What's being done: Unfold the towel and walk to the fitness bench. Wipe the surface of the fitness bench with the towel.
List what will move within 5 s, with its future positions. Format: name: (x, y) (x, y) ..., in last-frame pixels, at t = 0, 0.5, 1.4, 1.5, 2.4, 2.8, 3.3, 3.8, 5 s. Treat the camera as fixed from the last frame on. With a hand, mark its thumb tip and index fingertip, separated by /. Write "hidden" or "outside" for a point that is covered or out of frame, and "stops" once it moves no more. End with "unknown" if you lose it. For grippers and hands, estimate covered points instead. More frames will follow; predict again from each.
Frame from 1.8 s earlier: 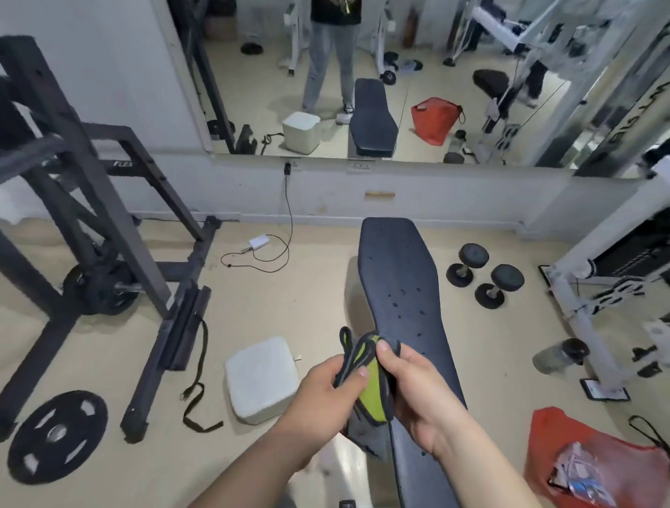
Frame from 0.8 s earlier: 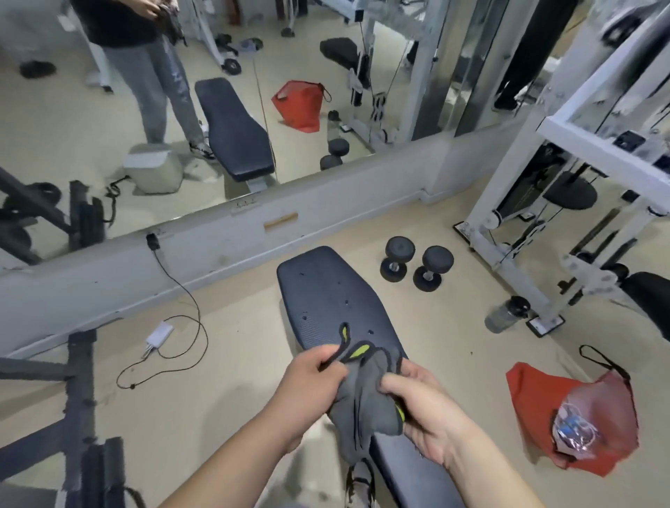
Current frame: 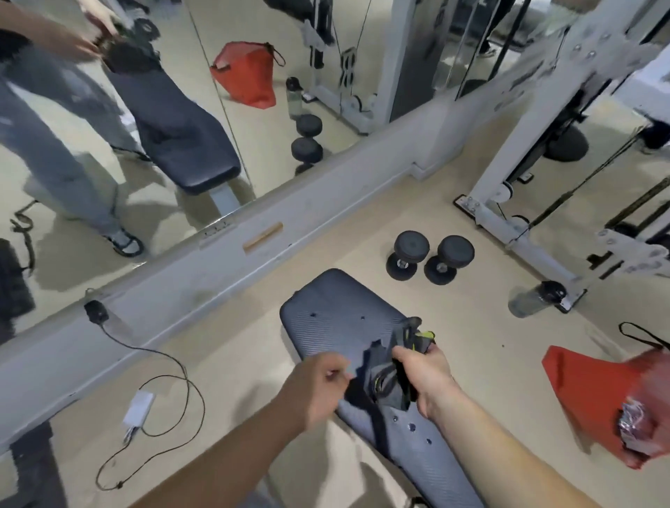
grey and green towel: (394, 367) (349, 314) (314, 344) (308, 334) (307, 326) (317, 352) (331, 356) (341, 326) (387, 352)
left hand: (344, 374)/(346, 382) (296, 354)/(298, 349) (296, 357)/(300, 352) (295, 352)/(297, 344) (292, 351)/(301, 332) (310, 371)/(322, 344) (330, 372)/(330, 353) (346, 339)/(344, 317) (390, 367)/(382, 355)
right hand: (389, 352)/(397, 344) (337, 323)/(345, 318) (314, 361)/(318, 337) (309, 349)/(315, 326) (309, 338)/(309, 315) (320, 369)/(311, 347) (369, 364)/(366, 360) (399, 350)/(396, 353) (406, 347)/(401, 350)

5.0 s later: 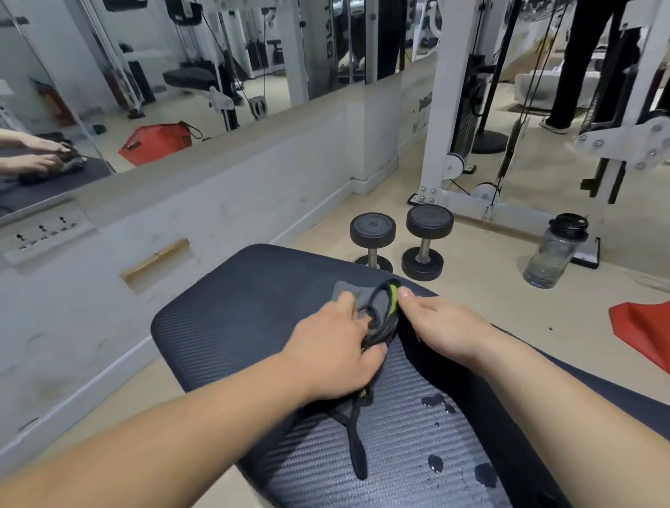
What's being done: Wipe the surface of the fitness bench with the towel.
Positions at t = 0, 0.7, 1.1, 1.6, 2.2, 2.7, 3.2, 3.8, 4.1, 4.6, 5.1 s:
grey and green towel: (368, 316) (355, 271) (351, 280) (267, 351) (261, 388) (296, 355) (386, 362) (423, 302) (430, 326) (399, 353) (449, 455)
left hand: (384, 341)/(362, 332) (363, 291)/(347, 287) (354, 303)/(339, 296) (263, 386)/(251, 377) (244, 417)/(242, 402) (305, 373)/(289, 370) (398, 390)/(377, 383) (418, 319)/(398, 315) (423, 345)/(409, 336) (413, 389)/(390, 380) outside/(435, 471)
right hand: (399, 286)/(396, 315) (438, 319)/(424, 316) (423, 307)/(432, 322) (334, 364)/(342, 376) (347, 437)/(351, 454) (406, 363)/(394, 352) (518, 379)/(481, 360) (578, 377)/(530, 354) (563, 372)/(517, 348) (523, 359)/(501, 355) (526, 361)/(499, 354)

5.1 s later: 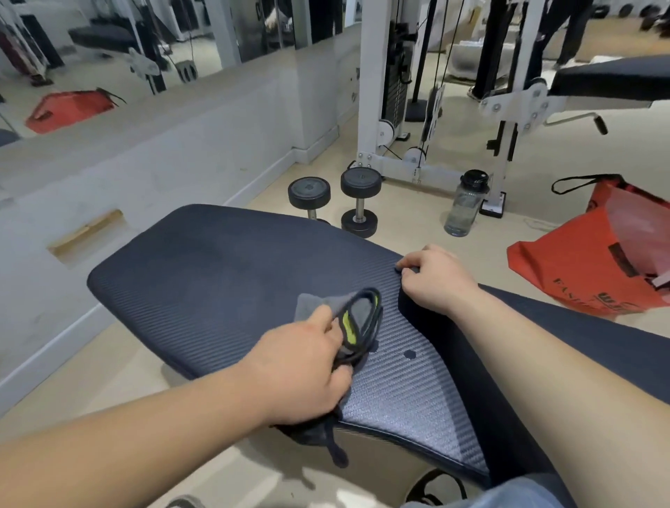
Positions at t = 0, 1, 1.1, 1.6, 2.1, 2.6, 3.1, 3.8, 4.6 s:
grey and green towel: (340, 330) (367, 303) (384, 316) (418, 295) (374, 286) (424, 332) (442, 292) (546, 338) (527, 379)
left hand: (349, 359)/(333, 345) (380, 317)/(360, 314) (392, 330)/(372, 328) (406, 312)/(401, 297) (387, 311)/(368, 297) (432, 358)/(413, 350) (449, 303)/(431, 291) (551, 355)/(541, 335) (532, 412)/(525, 383)
right hand: (407, 269)/(392, 269) (510, 306)/(480, 298) (506, 309)/(475, 298) (506, 310)/(477, 297) (499, 312)/(478, 298) (519, 309)/(485, 295) (601, 328)/(548, 303) (635, 340)/(583, 317) (573, 318)/(532, 298)

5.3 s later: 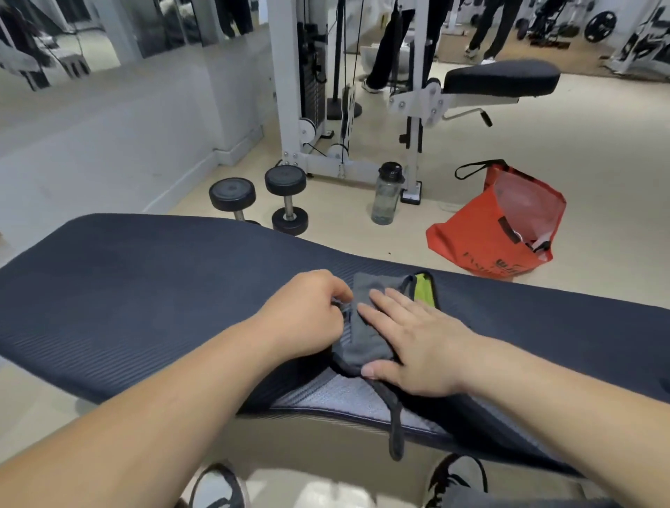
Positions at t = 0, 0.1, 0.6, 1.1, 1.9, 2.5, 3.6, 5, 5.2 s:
grey and green towel: (375, 319) (400, 287) (406, 326) (434, 306) (523, 346) (517, 371) (469, 363) (632, 343) outside
left hand: (326, 303)/(354, 294) (325, 294)/(351, 285) (372, 305)/(388, 300) (450, 338)/(455, 297) (506, 388)/(533, 355) (481, 392)/(524, 371) (426, 332)/(449, 342) (647, 375)/(638, 332) outside
right hand: (362, 362)/(363, 298) (382, 314)/(385, 272) (399, 359)/(379, 315) (557, 318)/(529, 307) (577, 320)/(550, 311) (528, 305)/(512, 305) (451, 406)/(450, 362) outside outside

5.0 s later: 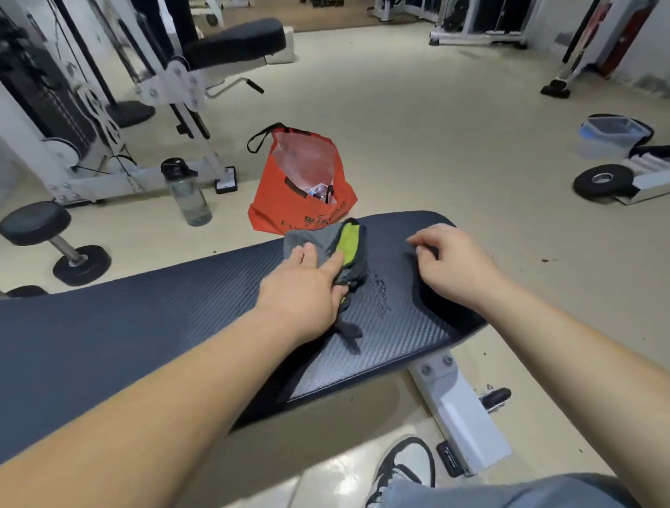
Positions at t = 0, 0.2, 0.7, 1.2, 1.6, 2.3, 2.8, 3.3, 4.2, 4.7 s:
grey and green towel: (331, 260) (395, 296) (402, 278) (440, 235) (461, 255) (427, 220) (386, 289) (447, 245) (254, 327) (288, 322)
left hand: (343, 283)/(338, 247) (400, 334)/(405, 287) (394, 306)/(405, 266) (438, 255)/(446, 225) (440, 274)/(462, 249) (428, 240)/(432, 214) (386, 362)/(371, 316) (450, 260)/(455, 231) (237, 292)/(255, 300) (291, 352)/(301, 334)
right hand: (424, 249)/(407, 247) (462, 249)/(446, 243) (493, 270)/(471, 261) (516, 230)/(492, 262) (523, 222)/(498, 245) (500, 223)/(491, 255) (488, 219)/(468, 249) (478, 220)/(471, 231) (269, 321)/(268, 298) (348, 253)/(354, 231)

